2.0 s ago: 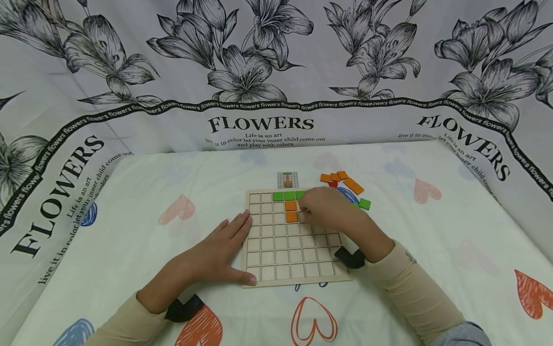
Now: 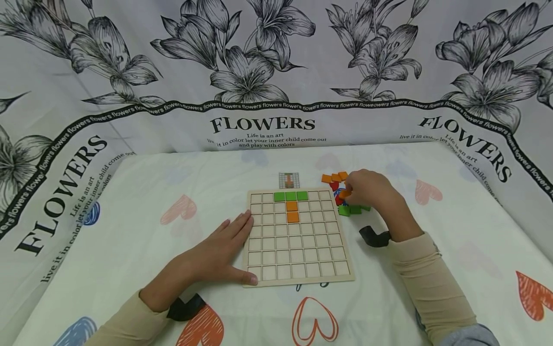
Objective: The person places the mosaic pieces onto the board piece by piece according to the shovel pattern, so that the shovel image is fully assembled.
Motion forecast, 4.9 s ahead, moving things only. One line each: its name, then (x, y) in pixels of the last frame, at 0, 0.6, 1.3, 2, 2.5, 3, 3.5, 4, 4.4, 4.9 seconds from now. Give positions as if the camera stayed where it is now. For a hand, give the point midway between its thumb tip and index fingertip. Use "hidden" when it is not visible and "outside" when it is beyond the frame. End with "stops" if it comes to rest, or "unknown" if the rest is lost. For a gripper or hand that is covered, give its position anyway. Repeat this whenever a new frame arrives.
orange square tile: (345, 194) (328, 205) (312, 216) (298, 226) stops
right hand: (346, 200) (328, 209) (312, 222) (296, 232) (293, 232) (294, 232) (293, 233) (312, 202) (324, 183) (338, 187)

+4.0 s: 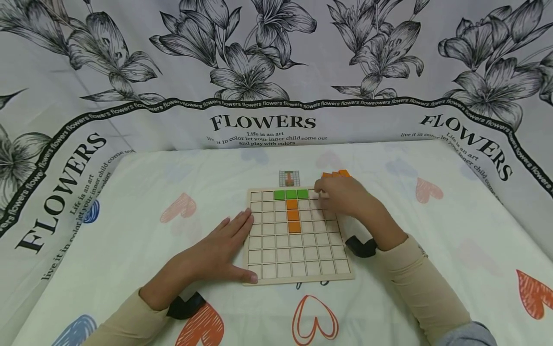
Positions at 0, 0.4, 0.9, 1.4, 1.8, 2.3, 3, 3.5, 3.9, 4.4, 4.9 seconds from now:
orange square tile: (336, 174) (340, 177) (343, 181) (349, 181) (348, 182) (337, 191) (309, 218) (287, 235) (281, 242) stops
orange square tile: (343, 173) (344, 177) (346, 181) (350, 182) (349, 183) (338, 192) (310, 219) (304, 227) (299, 233) (292, 241) (293, 242)
right hand: (313, 200) (325, 181) (338, 185) (341, 187) (341, 189) (331, 199) (300, 225) (279, 241) (274, 245) (281, 241) (282, 243)

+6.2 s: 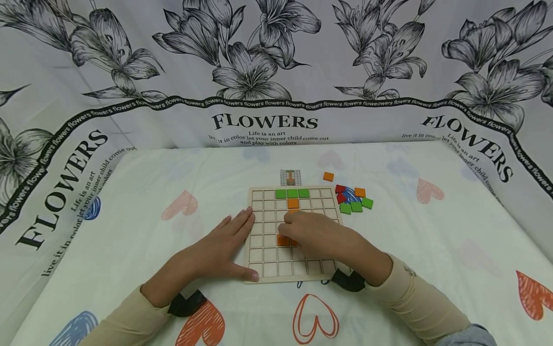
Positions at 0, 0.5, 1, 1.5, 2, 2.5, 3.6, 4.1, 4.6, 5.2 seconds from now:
orange square tile: (328, 176) (328, 176) (328, 176) (337, 179) (345, 182) hidden (327, 214) (315, 228) (311, 235) (311, 240)
right hand: (283, 245) (290, 244) (309, 200) (323, 185) (335, 185) (338, 184) (321, 212) (307, 228) (301, 235) (300, 240)

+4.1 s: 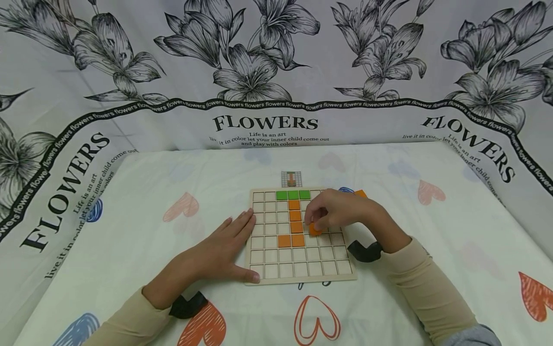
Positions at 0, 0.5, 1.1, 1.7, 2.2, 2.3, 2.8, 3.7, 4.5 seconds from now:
orange square tile: (315, 229) (312, 236) stops
orange square tile: (361, 194) (361, 194) (361, 194) (361, 194) (362, 192) (361, 193) (361, 197) (350, 202) (329, 223)
right hand: (308, 229) (301, 236) (300, 241) (316, 239) (354, 195) (355, 196) (357, 197) (345, 201) (322, 222)

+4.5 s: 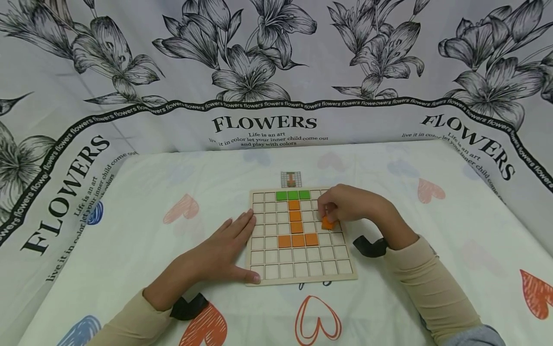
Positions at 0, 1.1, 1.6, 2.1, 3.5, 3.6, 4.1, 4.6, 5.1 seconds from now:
orange square tile: (328, 223) (298, 246) (300, 255) hidden (300, 254) stops
green square tile: (347, 210) (347, 210) (347, 210) (347, 210) (344, 208) (343, 208) (347, 214) (330, 217) (308, 230)
right hand: (322, 221) (290, 244) (292, 255) unknown

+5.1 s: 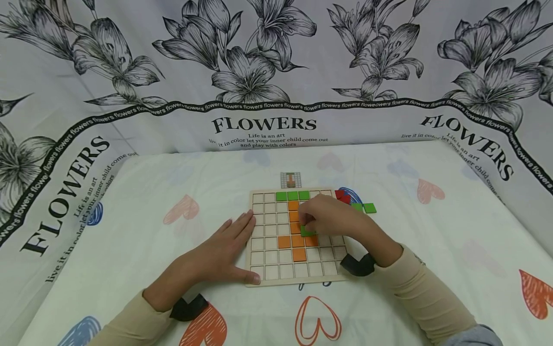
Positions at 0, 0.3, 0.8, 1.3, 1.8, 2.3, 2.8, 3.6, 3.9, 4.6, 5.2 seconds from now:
green square tile: (308, 231) (294, 235) (284, 238) (284, 252) (284, 258) stops
green square tile: (358, 207) (358, 207) (358, 207) (358, 207) (358, 207) (358, 207) (358, 207) (356, 207) (356, 208) (344, 217) (318, 233)
right hand: (299, 230) (286, 235) (275, 238) (276, 251) (277, 259) (273, 277) (295, 256) (352, 210) (352, 210) (339, 216) (311, 232)

